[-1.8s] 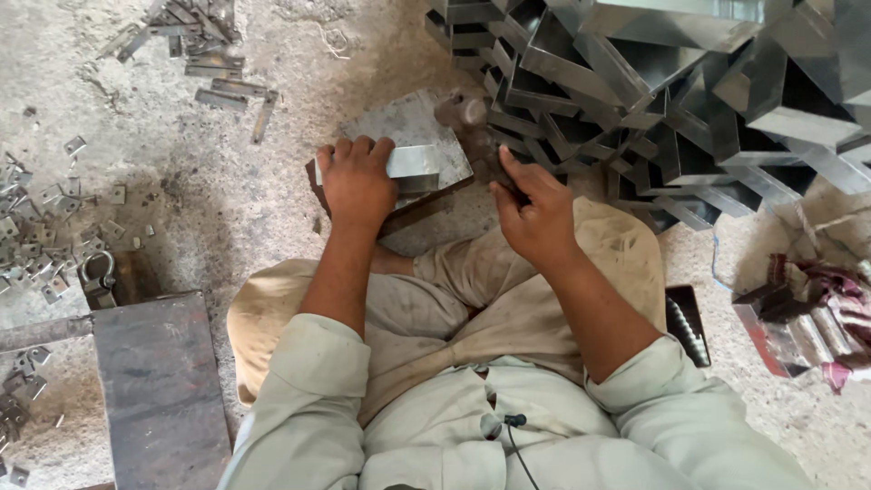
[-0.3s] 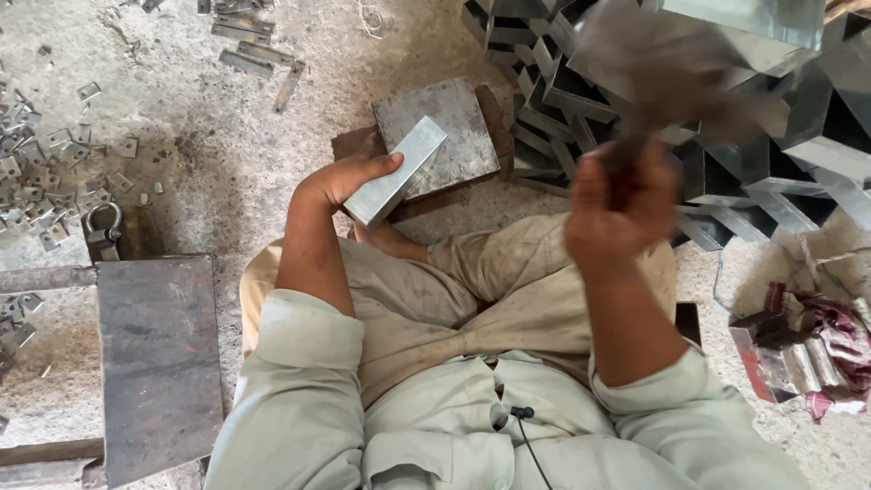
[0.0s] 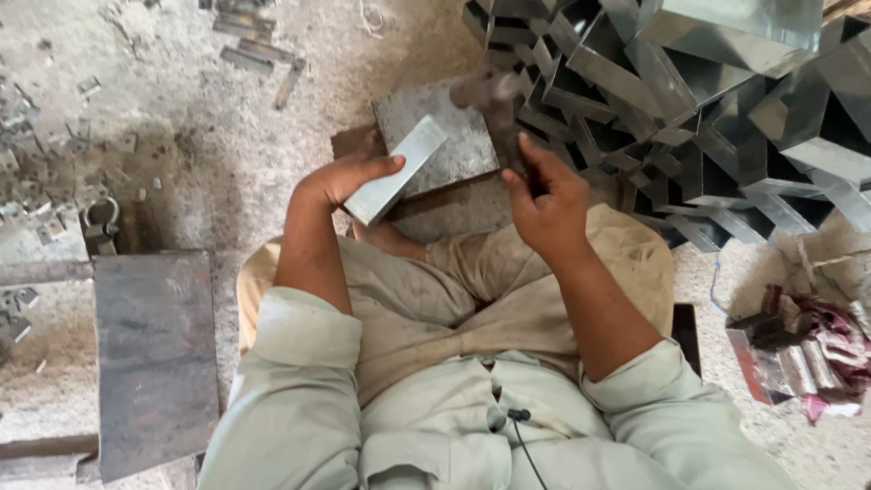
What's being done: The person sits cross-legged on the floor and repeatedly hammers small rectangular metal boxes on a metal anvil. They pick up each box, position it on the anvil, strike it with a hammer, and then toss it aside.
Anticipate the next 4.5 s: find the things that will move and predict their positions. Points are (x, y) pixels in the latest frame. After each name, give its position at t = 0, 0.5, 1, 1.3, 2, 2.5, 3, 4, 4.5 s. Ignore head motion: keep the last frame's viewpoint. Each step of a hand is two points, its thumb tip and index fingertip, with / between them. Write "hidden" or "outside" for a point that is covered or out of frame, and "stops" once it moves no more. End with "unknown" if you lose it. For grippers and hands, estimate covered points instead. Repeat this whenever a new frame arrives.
hammer: (499, 116) (521, 124) (506, 105) (551, 83) (496, 146) (461, 136) (484, 151) (492, 168) (503, 177)
small sheet-metal box: (396, 170) (404, 118) (417, 106) (413, 106) (401, 130) (401, 131) (262, 75) (133, 97) (133, 97)
small sheet-metal box: (735, 30) (735, 30) (735, 30) (735, 30) (735, 30) (735, 30) (735, 30) (637, 57) (413, 172)
left hand: (398, 163)/(373, 136) (433, 174)/(344, 81) (440, 167)/(369, 79) (440, 167)/(367, 83) (412, 179)/(366, 97) (415, 183)/(375, 96) (331, 125)/(269, 61) (408, 140)/(381, 114) (404, 141)/(406, 115)
right hand: (508, 173)/(521, 141) (533, 183)/(548, 142) (530, 171)/(547, 135) (538, 163)/(560, 133) (506, 190)/(516, 163) (485, 173)/(488, 142) (490, 192)/(498, 163) (668, 102)/(676, 86) (493, 204)/(506, 176)

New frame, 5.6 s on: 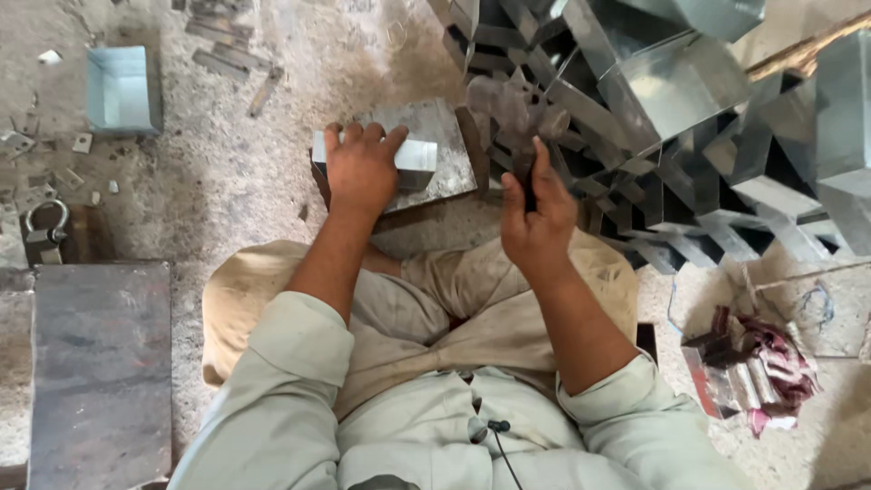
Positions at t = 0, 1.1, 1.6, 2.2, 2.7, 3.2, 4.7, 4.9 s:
hammer: (517, 125) (665, 40) (443, 71) (531, 118) (473, 170) (495, 148) (483, 167) (494, 178)
small sheet-metal box: (401, 161) (430, 137) (430, 127) (415, 159) (399, 175) (400, 167) (391, 167) (395, 158)
left hand: (385, 154)/(401, 136) (393, 140)/(388, 126) (393, 137)/(386, 124) (398, 143)/(404, 137) (385, 158)/(379, 130) (393, 218)/(383, 132) (399, 206)/(357, 135) (423, 166)/(376, 120)
right hand: (503, 179)/(527, 143) (594, 126)/(649, 71) (462, 133)/(475, 78) (518, 169)/(543, 133) (480, 206)/(489, 178) (500, 194)/(515, 161) (487, 200)/(488, 177) (487, 196)/(485, 198)

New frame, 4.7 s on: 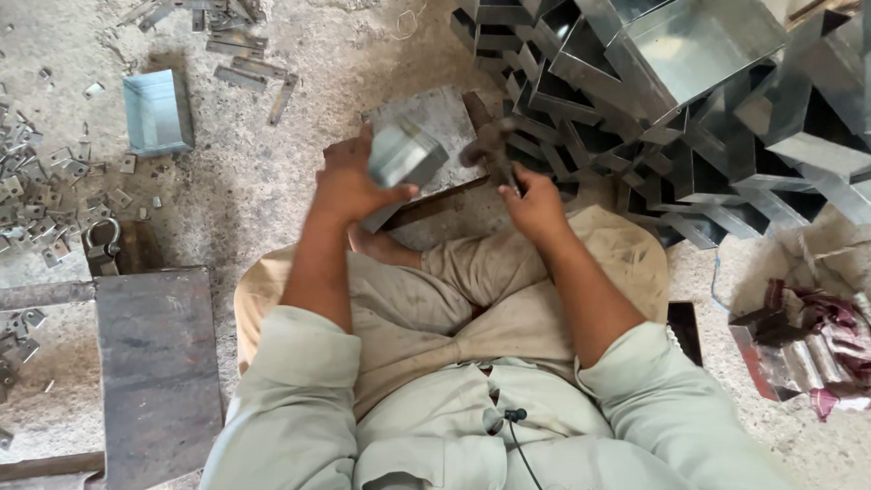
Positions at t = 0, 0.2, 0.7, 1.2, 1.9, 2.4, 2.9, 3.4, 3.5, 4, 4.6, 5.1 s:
hammer: (497, 152) (509, 162) (508, 159) (623, 82) (489, 141) (660, 10) (507, 66) (494, 136) (507, 128) (494, 159) (496, 150) (583, 117)
small sheet-metal box: (403, 161) (407, 151) (406, 192) (419, 161) (421, 162) (441, 135) (450, 134) (424, 156) (423, 157) (424, 176) (425, 167) (393, 179)
left hand: (413, 198)/(369, 132) (435, 156)/(385, 115) (377, 183)/(359, 129) (398, 154)/(414, 134) (401, 156)/(414, 136) (409, 140)/(403, 127) (407, 143)/(403, 111) (411, 145)/(420, 137) (410, 145)/(421, 137) (396, 148)/(405, 132) (414, 219)/(394, 136) (387, 176)/(369, 150)
right hand: (502, 185)/(503, 162) (504, 182)/(502, 184) (504, 183)/(501, 179) (584, 146)/(638, 101) (502, 187)/(509, 144) (563, 92)/(628, 27) (509, 130)/(535, 71) (505, 177)/(516, 140) (511, 168)/(527, 130) (502, 194)/(508, 160) (507, 184)/(518, 146) (539, 166)/(562, 136)

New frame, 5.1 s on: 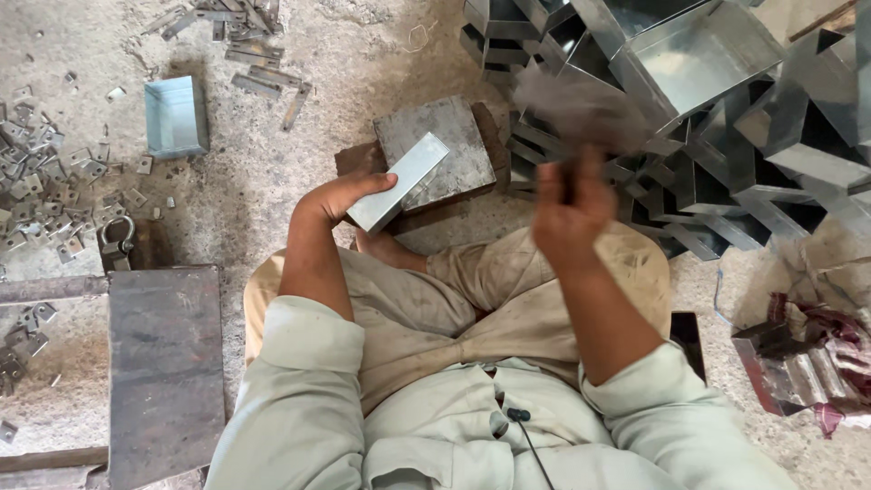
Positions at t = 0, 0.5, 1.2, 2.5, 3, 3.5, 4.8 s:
hammer: (581, 122) (751, 71) (598, 110) (491, 149) (491, 181) (493, 184) (486, 180)
small sheet-metal box: (397, 182) (412, 134) (431, 123) (429, 125) (392, 129) (188, 109) (211, 144)
small sheet-metal box: (697, 61) (697, 61) (697, 61) (697, 61) (697, 61) (697, 61) (405, 158)
left hand: (391, 179)/(375, 154) (433, 192)/(362, 103) (440, 182)/(386, 99) (442, 185)/(388, 104) (405, 175)/(354, 118) (330, 143)/(277, 100) (390, 161)/(380, 143)
right hand: (537, 169)/(560, 140) (673, 147)/(712, 115) (553, 171)/(592, 122) (499, 196)/(511, 156) (492, 209)/(499, 178) (493, 209)/(510, 168) (480, 211)/(502, 166)

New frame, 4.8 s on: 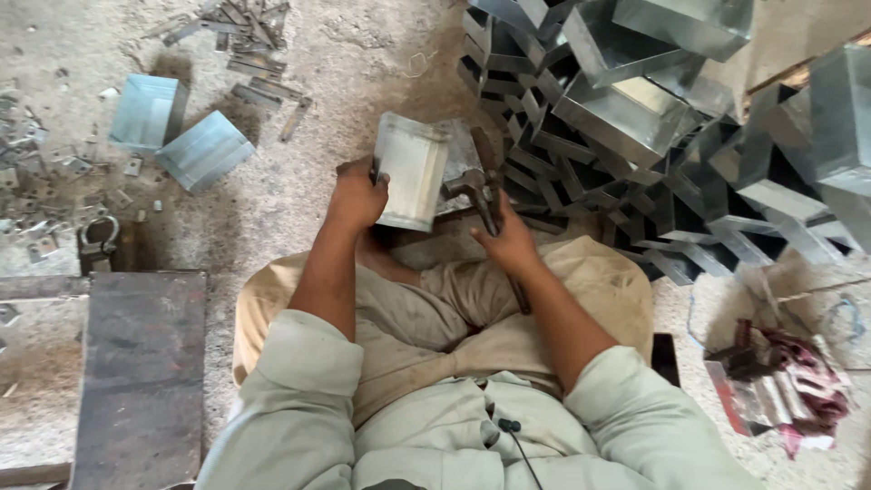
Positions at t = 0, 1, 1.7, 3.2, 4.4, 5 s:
hammer: (479, 197) (511, 128) (476, 163) (755, 217) (506, 164) (497, 195)
small sheet-metal box: (411, 171) (442, 171) (437, 175) (432, 137) (431, 140) (424, 162)
left hand: (386, 177)/(377, 160) (402, 173)/(414, 154) (405, 173)/(418, 153) (448, 194)/(391, 109) (449, 196)/(393, 114) (427, 212)/(394, 142)
right hand: (473, 227)/(494, 185) (518, 172)/(538, 121) (501, 199)/(503, 155) (861, 203)/(853, 193) (511, 206)/(522, 169) (501, 231)/(508, 197)

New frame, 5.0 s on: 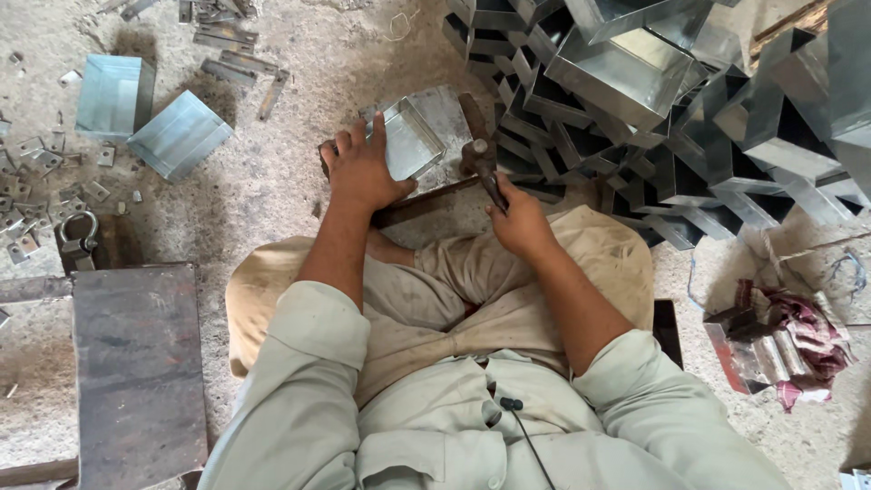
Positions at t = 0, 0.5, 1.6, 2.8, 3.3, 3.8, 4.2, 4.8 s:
hammer: (485, 170) (492, 119) (495, 126) (504, 172) (510, 174) (507, 177) (527, 148) (475, 133)
small sheet-metal box: (406, 139) (405, 140) (412, 115) (409, 130) (385, 153) (388, 157) (403, 138) (413, 153)
left hand: (412, 190)/(375, 115) (411, 188)/(375, 113) (436, 170)/(368, 84) (419, 187)/(370, 100) (357, 163)/(321, 89) (362, 165)/(323, 142) (380, 132)/(393, 112) (398, 140)/(406, 130)
right hand: (489, 208)/(496, 172) (490, 166)/(505, 123) (504, 176)/(522, 130) (502, 198)/(502, 175) (502, 193)/(498, 179) (499, 199)/(500, 176) (517, 182)/(530, 152) (489, 171)/(495, 125)

